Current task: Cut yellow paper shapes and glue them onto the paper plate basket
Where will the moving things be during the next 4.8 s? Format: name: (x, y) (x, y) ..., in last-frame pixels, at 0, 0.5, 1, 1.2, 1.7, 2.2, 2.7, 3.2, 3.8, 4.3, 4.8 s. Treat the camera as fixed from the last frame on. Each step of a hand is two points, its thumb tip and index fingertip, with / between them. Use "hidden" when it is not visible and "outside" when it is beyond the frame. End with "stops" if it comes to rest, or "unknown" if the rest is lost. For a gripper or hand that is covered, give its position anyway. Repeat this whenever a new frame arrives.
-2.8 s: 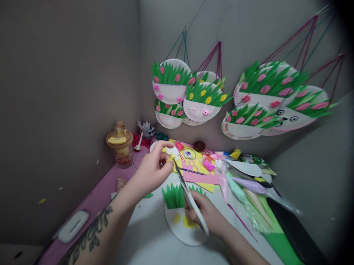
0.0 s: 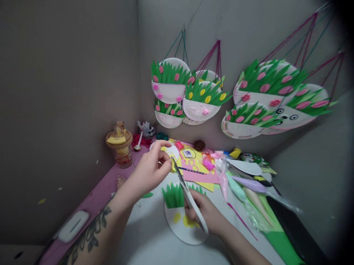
white-handled scissors: (188, 195) (188, 195) (193, 189) (208, 176) (227, 185) (220, 219) (202, 253) (198, 255) (197, 255) (196, 254) (224, 226)
yellow paper piece: (171, 159) (170, 159) (171, 159) (174, 167) (182, 188) (191, 213) (179, 205) (177, 209) (177, 209) (176, 210) (189, 224)
left hand: (170, 162)/(171, 149) (168, 161)/(169, 149) (169, 159)/(174, 161) (176, 167)/(186, 167) (186, 184)/(191, 172) (197, 215)/(189, 211) (186, 206)/(183, 210) (183, 209)/(179, 220) (182, 210)/(178, 220) (182, 211)/(178, 220) (192, 227)/(190, 235)
right hand: (190, 215)/(191, 209) (189, 215)/(191, 210) (188, 203)/(191, 202) (196, 189)/(196, 189) (208, 198)/(211, 194) (201, 234)/(206, 229) outside outside outside outside (206, 245)/(209, 242)

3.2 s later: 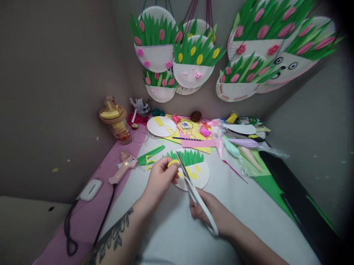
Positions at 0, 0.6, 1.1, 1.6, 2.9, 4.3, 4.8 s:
white-handled scissors: (193, 191) (189, 191) (188, 190) (220, 170) (237, 160) (240, 162) (241, 154)
yellow paper piece: (174, 163) (173, 164) (173, 164) (185, 174) (178, 175) hidden hidden
left hand: (179, 163)/(176, 171) (178, 164)/(175, 171) (178, 164)/(175, 171) (187, 175)/(186, 182) (173, 173)/(172, 171) (174, 176)/(176, 160) (174, 175)/(177, 158)
right hand: (193, 212)/(196, 208) (191, 212)/(194, 209) (191, 214)/(195, 211) (200, 186)/(204, 185) (221, 167)/(227, 168) (234, 172)/(237, 170) (210, 180)/(208, 181)

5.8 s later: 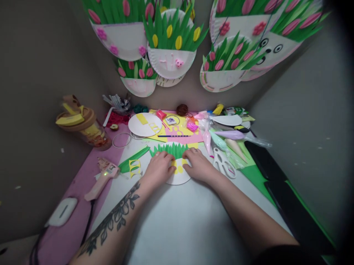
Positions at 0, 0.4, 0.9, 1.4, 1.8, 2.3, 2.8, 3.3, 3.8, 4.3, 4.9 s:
small yellow paper petal: hidden hidden hidden hidden hidden (179, 175) (186, 177) (191, 175) (190, 173) (187, 162) hidden
left hand: (174, 166)/(175, 161) (173, 163)/(175, 165) (176, 165)/(175, 163) (164, 157)/(161, 154) (163, 170)/(164, 167) (174, 172)/(179, 173) (183, 174)/(183, 176) (174, 166)/(174, 170) (170, 171)/(172, 172) (168, 167)/(170, 168) (179, 174)/(177, 170)
right hand: (186, 163)/(183, 159) (193, 153)/(193, 154) (206, 165)/(203, 163) (204, 169)/(204, 167) (205, 172)/(206, 172) (191, 177)/(190, 174) (187, 177)/(194, 175) (191, 175)/(193, 169) (193, 171)/(191, 172) (190, 163)/(185, 159) (185, 180)/(178, 182)

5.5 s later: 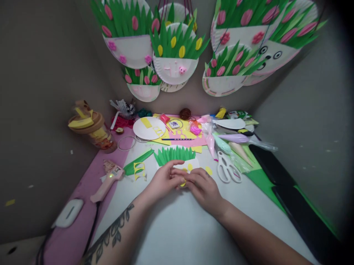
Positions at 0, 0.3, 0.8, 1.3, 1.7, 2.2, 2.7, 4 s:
left hand: (187, 178)/(184, 164) (186, 175)/(185, 172) (187, 178)/(188, 177) (190, 182)/(190, 181) (190, 181)/(191, 182) (191, 180)/(189, 180) (190, 181)/(191, 180) (188, 178)/(188, 184)
right hand: (189, 180)/(183, 180) (193, 179)/(187, 182) (195, 178)/(192, 180) (196, 180)/(194, 182) (195, 180)/(195, 182) (196, 178)/(196, 182) (196, 179)/(197, 182) (201, 171)/(205, 169)

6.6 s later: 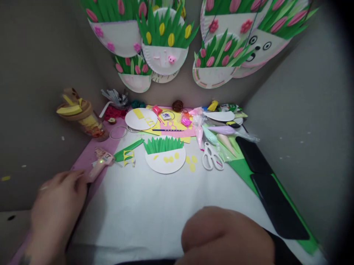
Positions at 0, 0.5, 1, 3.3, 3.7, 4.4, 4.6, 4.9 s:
white earbud case with strap: hidden hidden (78, 236) (146, 196) (145, 191) (132, 201) (72, 219) (45, 219)
white earbud: hidden hidden hidden (164, 209) (152, 192) hidden hidden hidden

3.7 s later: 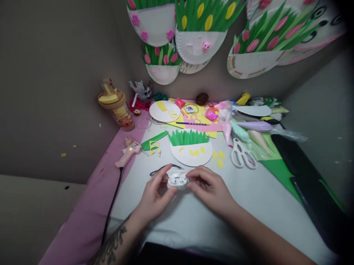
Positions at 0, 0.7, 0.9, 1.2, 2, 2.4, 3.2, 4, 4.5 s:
white earbud case with strap: (177, 178) (167, 186) (114, 194) (86, 192) (92, 183) (95, 178) stops
left hand: (175, 187)/(171, 166) (166, 186)/(164, 178) (94, 216)/(92, 203) (64, 221)/(70, 204) (126, 171)/(129, 161) (186, 149)/(185, 146) (200, 157)/(199, 161) (206, 163)/(207, 163) (207, 162)/(206, 162)
right hand: (188, 182)/(186, 179) (181, 204)/(175, 192) (182, 249)/(169, 240) (184, 247)/(167, 233) (196, 203)/(186, 197) (206, 162)/(202, 163) (210, 163)/(207, 159) (213, 161)/(210, 163) (212, 161)/(213, 163)

